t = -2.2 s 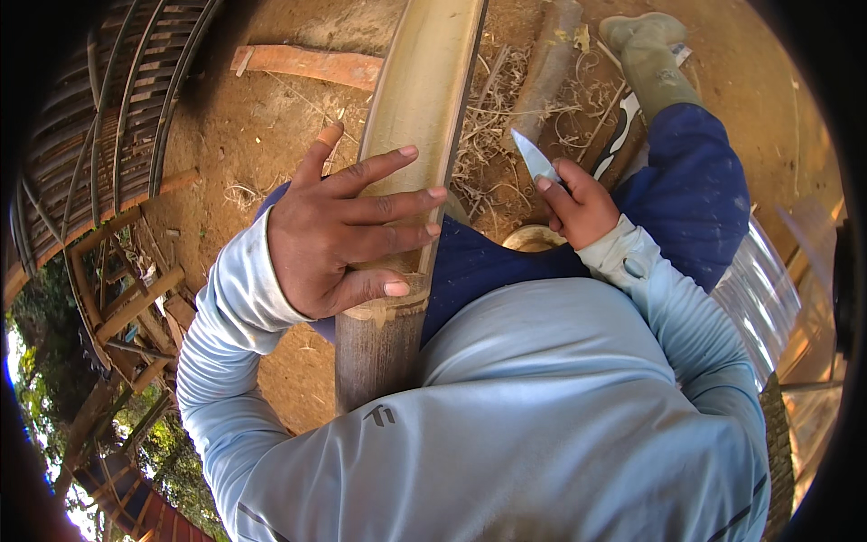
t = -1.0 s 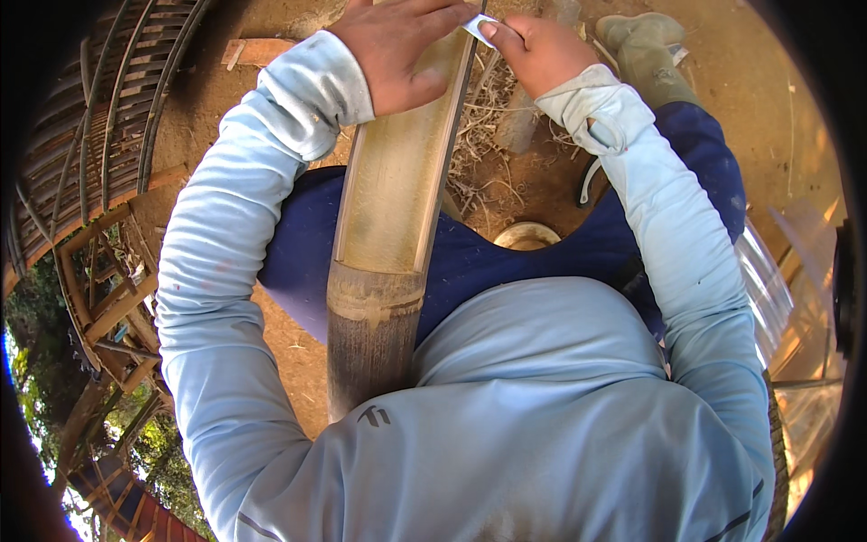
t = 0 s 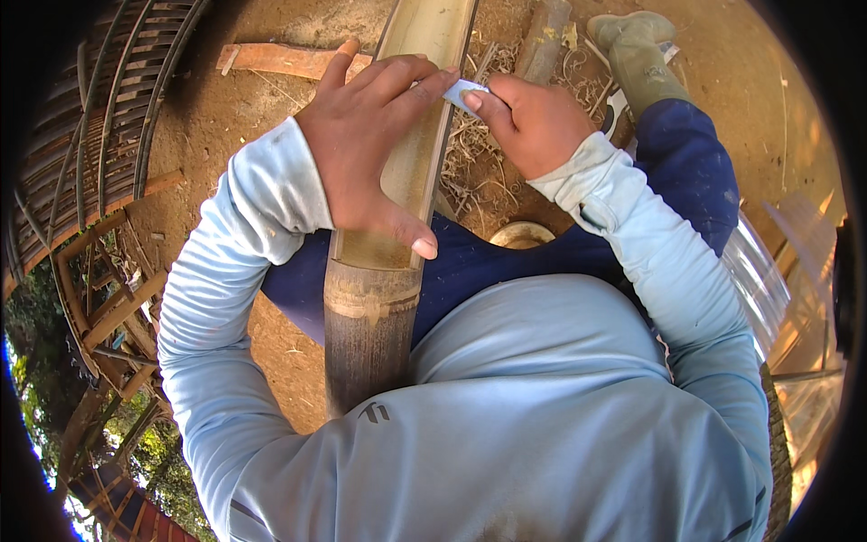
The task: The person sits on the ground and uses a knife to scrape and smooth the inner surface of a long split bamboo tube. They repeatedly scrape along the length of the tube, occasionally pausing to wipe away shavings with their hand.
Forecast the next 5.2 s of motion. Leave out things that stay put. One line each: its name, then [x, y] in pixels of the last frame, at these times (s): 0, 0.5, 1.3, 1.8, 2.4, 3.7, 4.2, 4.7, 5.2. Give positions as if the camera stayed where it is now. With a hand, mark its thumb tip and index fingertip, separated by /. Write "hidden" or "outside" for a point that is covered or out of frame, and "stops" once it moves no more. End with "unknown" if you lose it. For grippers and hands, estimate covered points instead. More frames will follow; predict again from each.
small pointed knife: [465, 93] [464, 118] [460, 126] [448, 175] [460, 112] [459, 136] [455, 162] [460, 110] [455, 161]
long split bamboo tube: [409, 173] [407, 189] [404, 194] [409, 102] [408, 186] [405, 205] [401, 224] [403, 199] [411, 102]
left hand: [422, 251]/[453, 66] [422, 279]/[444, 92] [412, 294]/[438, 103] [395, 331]/[424, 151] [417, 280]/[440, 88] [404, 297]/[444, 114] [406, 293]/[438, 140] [418, 277]/[439, 97] [401, 308]/[437, 141]
right hand: [467, 95]/[492, 110] [466, 123]/[494, 133] [463, 132]/[491, 144] [453, 182]/[481, 185] [463, 119]/[491, 131] [463, 144]/[489, 153] [459, 173]/[485, 179] [461, 117]/[495, 127] [454, 168]/[483, 173]

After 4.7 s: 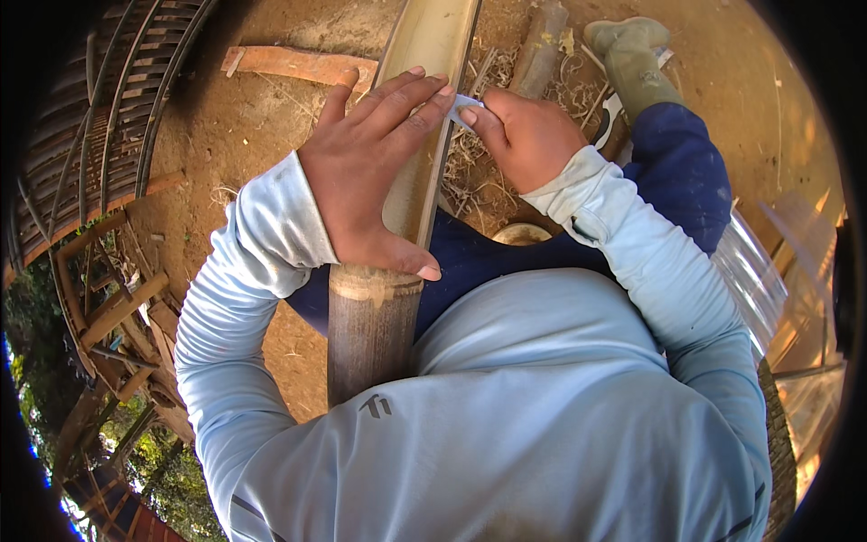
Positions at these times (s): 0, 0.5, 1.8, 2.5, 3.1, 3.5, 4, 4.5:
small pointed knife: [463, 108] [458, 157] [458, 162] [479, 126] [488, 113] [504, 72] [492, 45] [466, 143]
long split bamboo tube: [410, 190] [419, 98] [418, 106] [407, 144] [411, 155] [433, 124] [426, 120] [422, 149]
left hand: [423, 267]/[445, 94] [406, 297]/[443, 135] [407, 277]/[447, 148] [403, 288]/[400, 192] [402, 275]/[396, 249] [453, 257]/[446, 190] [461, 274]/[448, 202] [453, 293]/[402, 235]
right hand: [465, 115]/[496, 125] [458, 163]/[485, 169] [458, 170]/[485, 177] [480, 137]/[495, 160] [487, 130]/[501, 148] [506, 83]/[517, 87] [492, 51]/[503, 62] [474, 144]/[496, 152]

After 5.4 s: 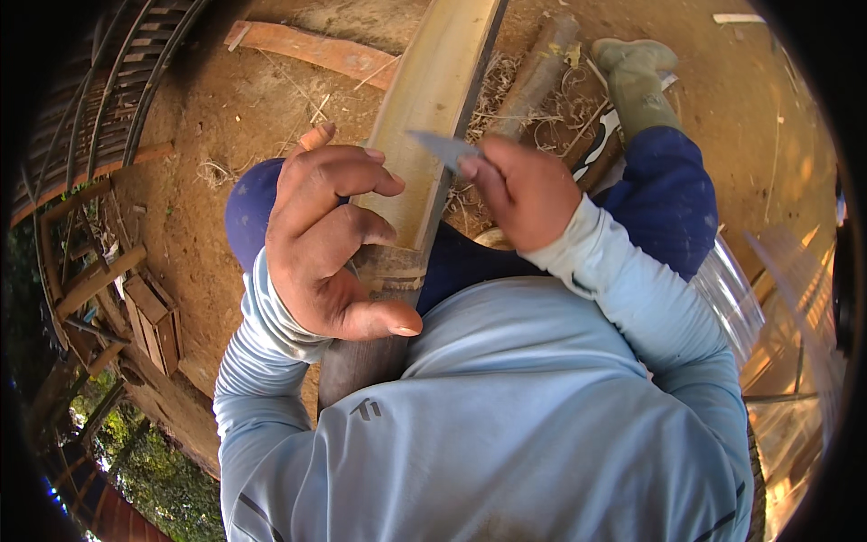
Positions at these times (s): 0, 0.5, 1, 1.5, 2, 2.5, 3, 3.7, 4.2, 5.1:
small pointed knife: [458, 153] [462, 147] [456, 160] [444, 204] [439, 226] [481, 112] [462, 139] [449, 154] [456, 159] [457, 182]
long split bamboo tube: [413, 156] [417, 154] [407, 165] [404, 161] [394, 163] [424, 218] [423, 212] [413, 214] [421, 216] [412, 130]
left hand: [429, 333]/[375, 234] [428, 330]/[385, 190] [420, 344]/[376, 169] [397, 359]/[353, 161] [382, 363]/[344, 140] [452, 308]/[458, 103] [443, 302]/[447, 100] [439, 313]/[423, 93] [441, 312]/[428, 96] [420, 311]/[427, 128]
right hand: [464, 159]/[488, 169] [470, 156]/[490, 167] [465, 183]/[481, 187] [457, 205]/[475, 206] [454, 229]/[474, 228] [473, 122]/[492, 128] [465, 148]/[485, 155] [457, 161]/[478, 163] [463, 168]/[488, 173] [459, 197]/[486, 199]

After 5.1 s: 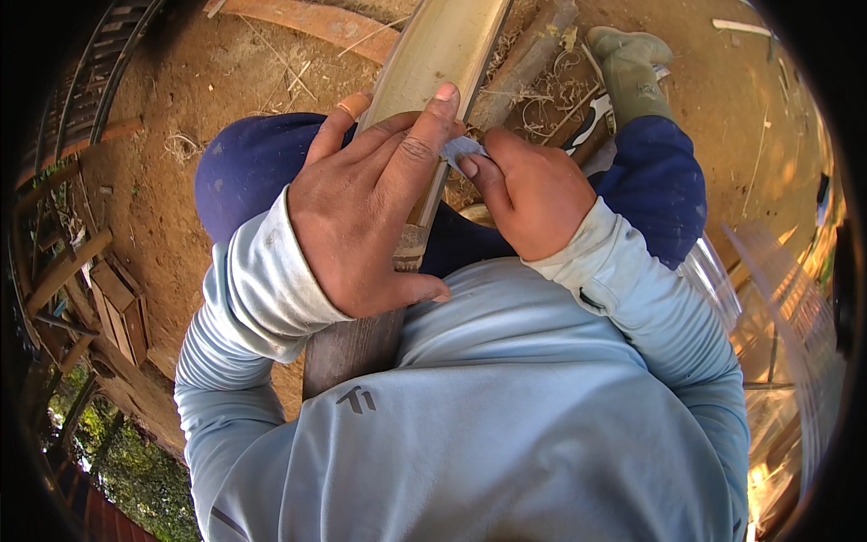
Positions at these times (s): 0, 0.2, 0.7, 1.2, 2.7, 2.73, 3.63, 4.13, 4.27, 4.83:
small pointed knife: [461, 150] [450, 181] [440, 220] [469, 128] [453, 199] [453, 199] [463, 177] [455, 187] [461, 191] [459, 203]
long split bamboo tube: [424, 88] [414, 103] [407, 118] [432, 179] [417, 108] [417, 108] [437, 95] [445, 89] [431, 106] [426, 122]
left hand: [416, 291]/[448, 84] [420, 315]/[438, 107] [409, 339]/[417, 133] [415, 266]/[479, 55] [420, 286]/[453, 105] [420, 285]/[452, 108] [412, 286]/[458, 107] [401, 291]/[452, 129] [403, 286]/[458, 160] [406, 279]/[453, 182]
right hand: [464, 166]/[489, 172] [461, 192]/[482, 190] [453, 227]/[476, 226] [474, 139]/[498, 150] [460, 210]/[482, 207] [459, 212]/[482, 209] [471, 197]/[490, 200] [465, 206]/[484, 205] [463, 211]/[484, 207] [459, 225]/[481, 217]

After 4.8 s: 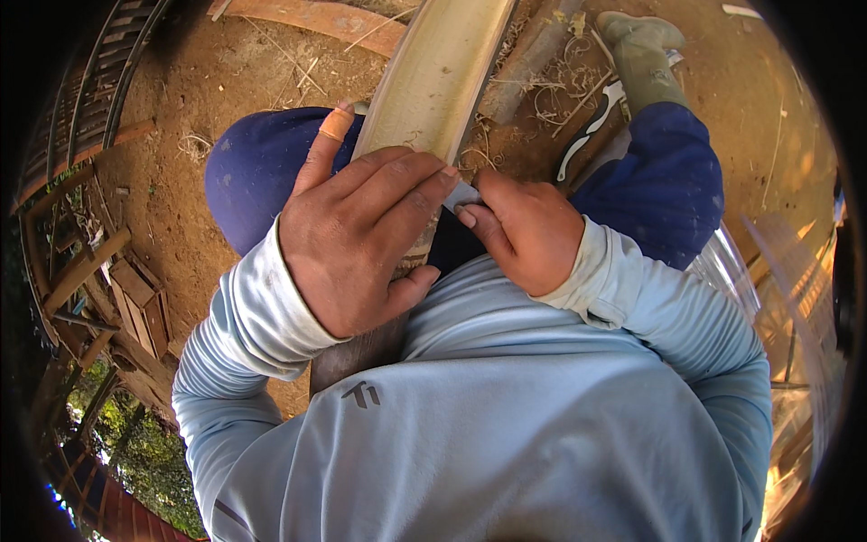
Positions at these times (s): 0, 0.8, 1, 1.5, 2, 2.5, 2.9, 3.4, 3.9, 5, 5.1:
small pointed knife: [461, 195] [514, 139] [523, 123] [482, 131] [447, 119] [444, 147] [437, 167] [446, 156] [474, 138] [451, 170] [447, 187]
long split bamboo tube: [420, 115] [415, 122] [472, 10] outside outside outside outside outside [424, 93] [405, 114] [404, 116]
left hand: [408, 272]/[449, 174] [411, 269]/[416, 141] [408, 279]/[429, 206] [418, 278]/[415, 219] [418, 270]/[416, 222] [417, 276]/[419, 226] [415, 279]/[417, 229] [400, 256]/[377, 136] [408, 254]/[331, 95] [423, 268]/[290, 88] [421, 268]/[287, 88]
right hand: [461, 217]/[484, 208] [503, 149]/[506, 182] [519, 136]/[515, 157] [485, 138]/[491, 157] [455, 134]/[466, 132] [456, 157]/[467, 155] [449, 181]/[446, 169] [458, 176]/[451, 159] [476, 162]/[490, 166] [458, 184]/[482, 184] [456, 199]/[480, 198]

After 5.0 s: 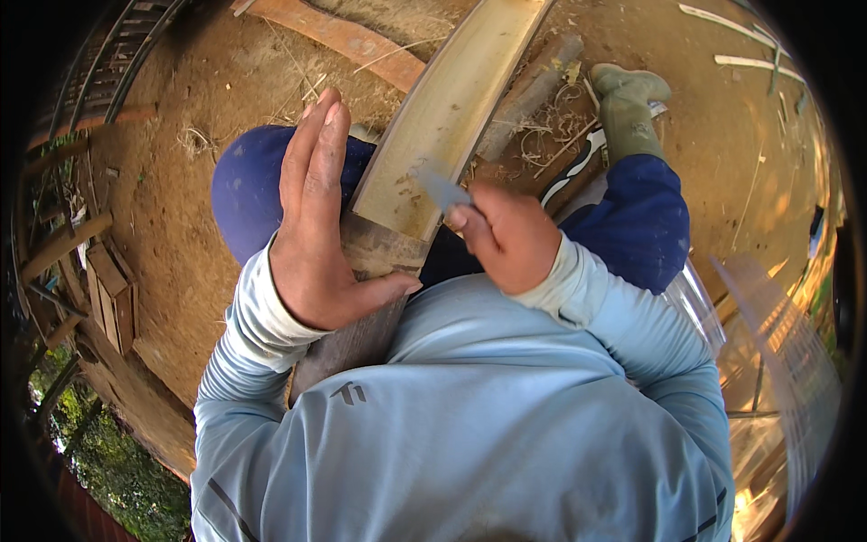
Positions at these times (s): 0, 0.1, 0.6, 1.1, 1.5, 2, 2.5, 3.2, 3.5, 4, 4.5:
small pointed knife: [450, 198] [445, 212] [444, 210] [479, 165] [509, 158] [493, 155] [499, 104] [514, 87] [530, 105] [515, 71] [503, 80]
long split bamboo tube: [427, 142] [426, 144] [430, 141] [465, 92] [551, 4] outside [539, 6] outside outside outside outside
left hand: [418, 283]/[336, 99] [417, 283]/[334, 98] [410, 277]/[338, 97] [387, 263]/[350, 102] [406, 270]/[431, 208] [416, 274]/[427, 223] [443, 291]/[437, 225] [468, 278]/[455, 215] [498, 293]/[483, 234] [486, 260]/[473, 201] [459, 257]/[451, 189]
right hand: [455, 210]/[476, 213] [452, 224]/[472, 226] [449, 229]/[467, 231] [480, 177]/[487, 201] [507, 167]/[501, 186] [473, 156]/[473, 166] [462, 100]/[464, 102] [480, 84]/[477, 91] [500, 96]/[491, 109] [485, 67]/[475, 89] [477, 75]/[475, 100]

